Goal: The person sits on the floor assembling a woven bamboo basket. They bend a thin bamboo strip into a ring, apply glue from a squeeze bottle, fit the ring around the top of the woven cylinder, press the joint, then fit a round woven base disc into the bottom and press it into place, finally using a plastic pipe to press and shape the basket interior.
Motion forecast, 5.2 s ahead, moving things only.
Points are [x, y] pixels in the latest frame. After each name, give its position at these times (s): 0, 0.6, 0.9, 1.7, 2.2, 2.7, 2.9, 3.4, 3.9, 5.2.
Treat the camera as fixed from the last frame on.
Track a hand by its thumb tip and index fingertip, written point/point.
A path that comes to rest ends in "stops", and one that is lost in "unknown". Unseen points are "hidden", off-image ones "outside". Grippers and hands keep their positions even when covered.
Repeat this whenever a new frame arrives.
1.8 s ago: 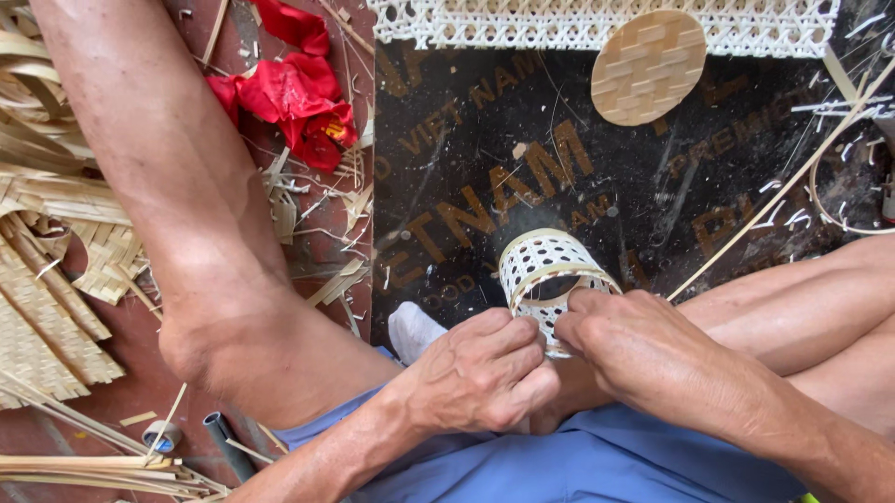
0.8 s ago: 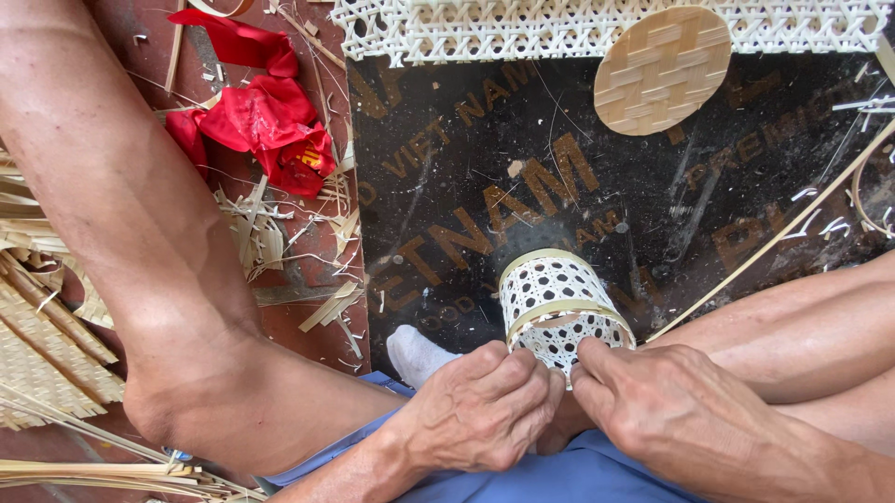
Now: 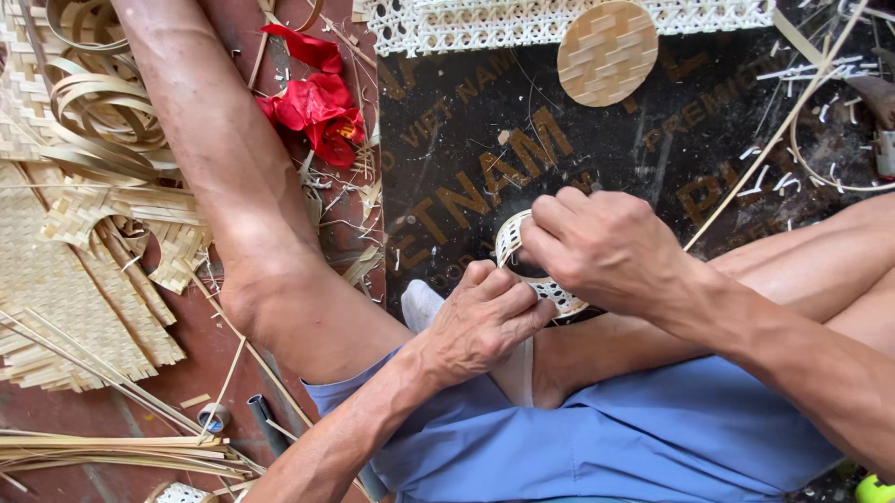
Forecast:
left hand: [528, 331]/[552, 306] [526, 320]/[555, 307] [528, 322]/[556, 307] [526, 341]/[534, 309] [533, 328]/[535, 302] [532, 323]/[531, 300] [533, 319]/[528, 306] [529, 338]/[529, 308] [504, 334]/[517, 303] [511, 322]/[524, 304]
right hand: [536, 252]/[551, 236] [555, 252]/[563, 220] [593, 328]/[571, 301] [609, 329]/[578, 296] [605, 329]/[572, 295] [594, 323]/[574, 296] [589, 323]/[573, 296] [579, 326]/[556, 289] [585, 333]/[561, 305] [589, 316]/[565, 300]

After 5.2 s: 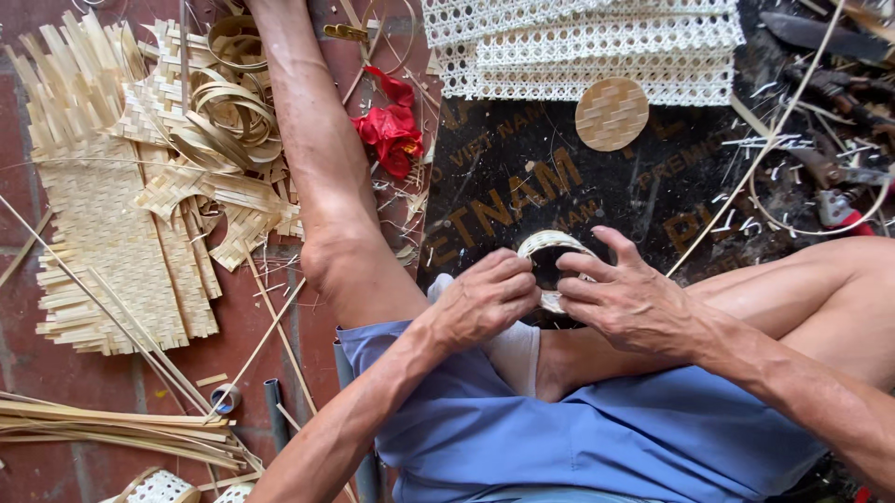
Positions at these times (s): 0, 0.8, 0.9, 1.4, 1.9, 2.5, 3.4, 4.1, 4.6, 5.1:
white woven cane cylinder basket: [554, 268] [563, 272] [563, 270] [565, 279] [548, 277] [533, 269] [573, 296] [558, 292] [532, 237] [530, 248]
round woven bamboo disc: [611, 113] [611, 113] [611, 113] [611, 113] [611, 113] [611, 113] [611, 113] [611, 113] [611, 115] [591, 252]
left hand: [526, 314]/[539, 297] [545, 306]/[529, 260] [549, 308]/[519, 263] [537, 322]/[524, 285] [527, 343]/[506, 300] [501, 312]/[504, 276] [539, 343]/[542, 337] [531, 259]/[526, 250] [521, 264]/[499, 232] [515, 259]/[512, 237]
right hand: [590, 317]/[572, 301] [581, 265]/[583, 250] [596, 269]/[600, 238] [594, 294]/[599, 271] [590, 335]/[596, 303] [547, 305]/[561, 270] [582, 350]/[585, 335] [548, 263]/[546, 249] [592, 122]/[643, 101] [632, 248]/[633, 228]

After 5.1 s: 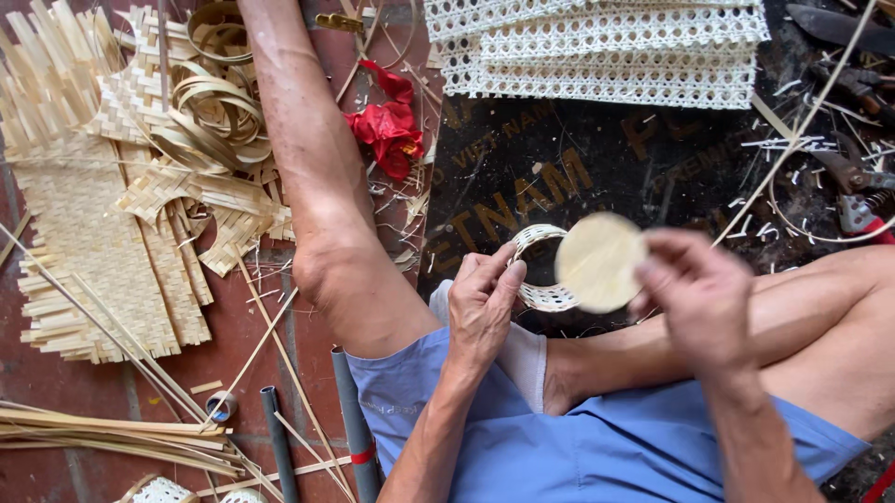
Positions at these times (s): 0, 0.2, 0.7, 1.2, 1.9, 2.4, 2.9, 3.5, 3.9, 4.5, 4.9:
white woven cane cylinder basket: [541, 267] [551, 262] [567, 275] [573, 281] [580, 251] [580, 251] [580, 251] [580, 251] [580, 251] [587, 256] [593, 258]
round woven bamboo disc: [601, 261] [570, 284] [564, 284] [562, 284] [566, 313] [575, 285] [573, 284] [573, 277] [574, 270] stops
left hand: [521, 267]/[517, 243] [525, 271]/[525, 249] [551, 323]/[527, 252] [551, 328]/[520, 247] [538, 332]/[548, 318] [537, 307]/[532, 285] [545, 317]/[531, 287] [537, 300]/[530, 276] [536, 290]/[529, 270] [559, 314]/[533, 237] [572, 312]/[536, 238]
right hand: [645, 257]/[646, 235] [604, 291]/[606, 268] [596, 292]/[607, 274] [592, 297]/[601, 269] [601, 339]/[604, 322] [616, 302]/[616, 288] [611, 300]/[613, 291] [604, 300]/[615, 273] [604, 291]/[615, 261] [608, 283]/[614, 273] [608, 283]/[613, 263]

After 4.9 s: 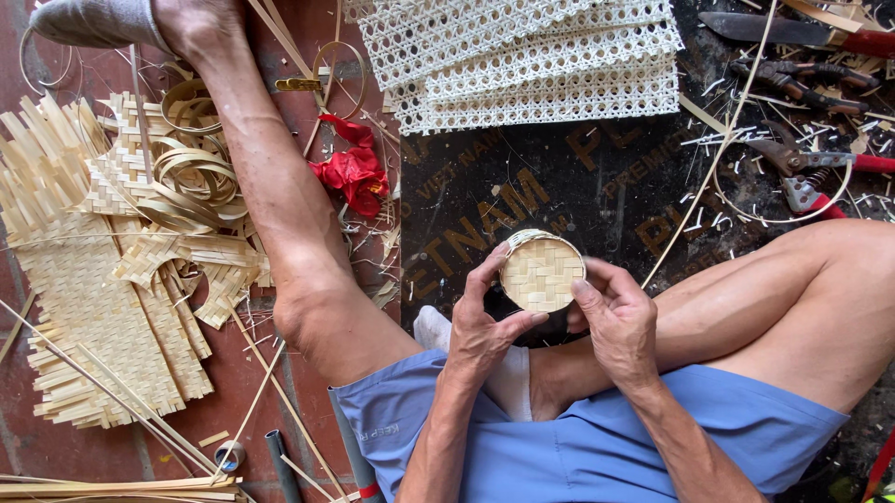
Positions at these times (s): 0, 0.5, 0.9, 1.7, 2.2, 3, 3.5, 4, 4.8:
white woven cane cylinder basket: [540, 265] [540, 266] [513, 288] [437, 313] [434, 357] [446, 367] [463, 366] [484, 382] [521, 265]
round woven bamboo disc: [541, 274] [542, 277] [521, 290] [490, 312] [480, 335] [484, 342] [488, 344] [505, 368] [534, 286]
left hand: [546, 317]/[502, 251] [543, 321]/[502, 247] [524, 337]/[479, 260] [500, 376]/[458, 283] [490, 369]/[455, 311] [447, 423]/[465, 358] [449, 409]/[474, 360] [458, 398]/[497, 373] [500, 304]/[492, 280]
right hand: [578, 285]/[582, 265] [571, 302]/[577, 259] [581, 275]/[556, 260] [617, 307]/[626, 245] [501, 419]/[499, 353] [474, 425]/[509, 356] [473, 427]/[496, 363] [496, 432]/[513, 396] [554, 335]/[565, 300]

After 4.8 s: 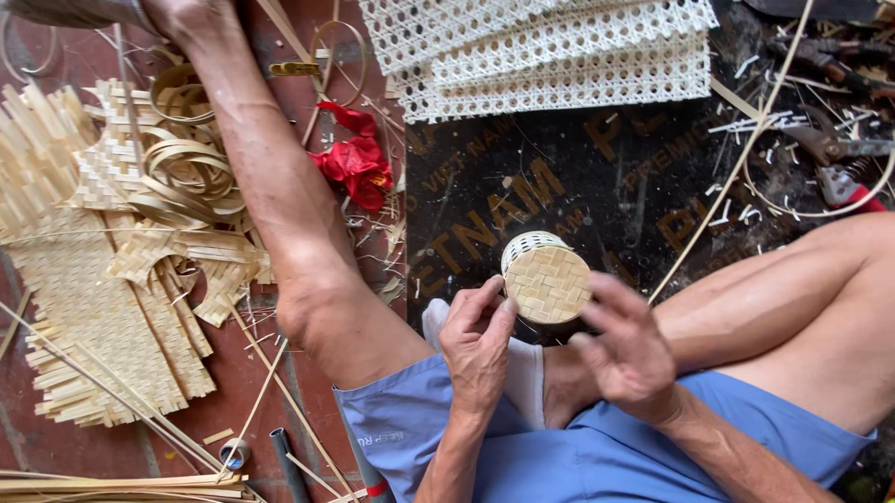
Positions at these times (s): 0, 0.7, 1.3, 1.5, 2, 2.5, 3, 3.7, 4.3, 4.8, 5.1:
white woven cane cylinder basket: [540, 267] [540, 265] [542, 267] [546, 269] [550, 268] [570, 291] [569, 298] [576, 312] [581, 298] [594, 326] [592, 325]
round woven bamboo disc: [548, 284] [546, 287] [547, 282] [550, 279] [553, 275] [570, 302] [570, 306] hidden hidden hidden hidden
left hand: [512, 303]/[503, 277] [526, 308]/[509, 271] [527, 296]/[504, 263] [528, 288]/[512, 271] [538, 273]/[514, 268] [543, 297]/[538, 274] [548, 293]/[537, 266] [578, 360]/[568, 337] [577, 348]/[572, 326] [592, 382]/[596, 365] [594, 375]/[594, 361]
right hand: [570, 337]/[583, 300] [579, 285]/[579, 261] [567, 284]/[577, 247] [553, 302]/[579, 243] [553, 278]/[578, 242] [565, 276]/[561, 245] [561, 279]/[553, 260] [606, 352]/[597, 323] [613, 340]/[599, 320] [635, 381]/[634, 362] [624, 374]/[630, 353]

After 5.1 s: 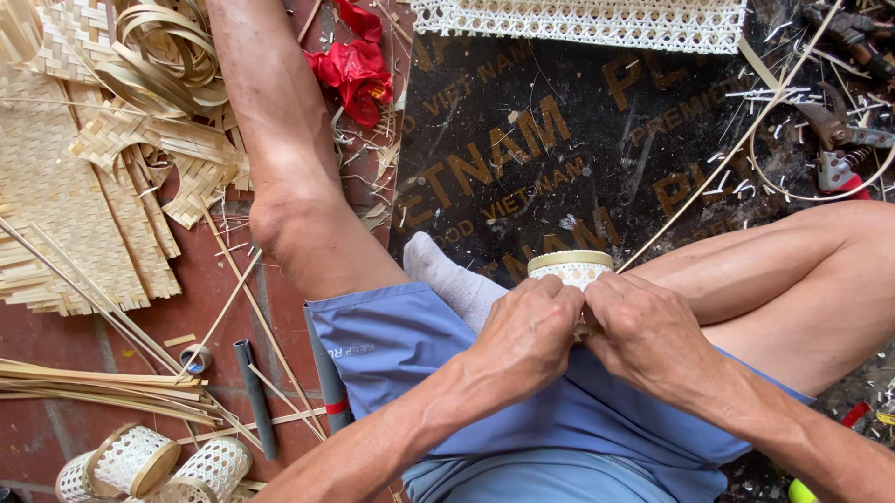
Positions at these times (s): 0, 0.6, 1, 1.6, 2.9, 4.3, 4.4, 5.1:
white woven cane cylinder basket: [571, 279] [568, 265] [571, 270] [548, 276] [500, 331] [517, 234] [520, 229] [500, 250]
round woven bamboo disc: hidden hidden [573, 301] [549, 293] [512, 300] hidden hidden hidden
left hand: [563, 327]/[566, 314] [551, 295]/[551, 281] [557, 274]/[541, 259] [520, 301]/[508, 289] [449, 273]/[512, 263] [493, 229]/[485, 210] [493, 228]/[486, 210] [476, 216]/[473, 205]
right hand: [592, 330]/[602, 310] [585, 299]/[594, 282] [576, 278]/[595, 257] [572, 299]/[586, 273] [563, 318]/[565, 323] [516, 288]/[511, 265] [512, 280]/[502, 250] [491, 308]/[493, 298]

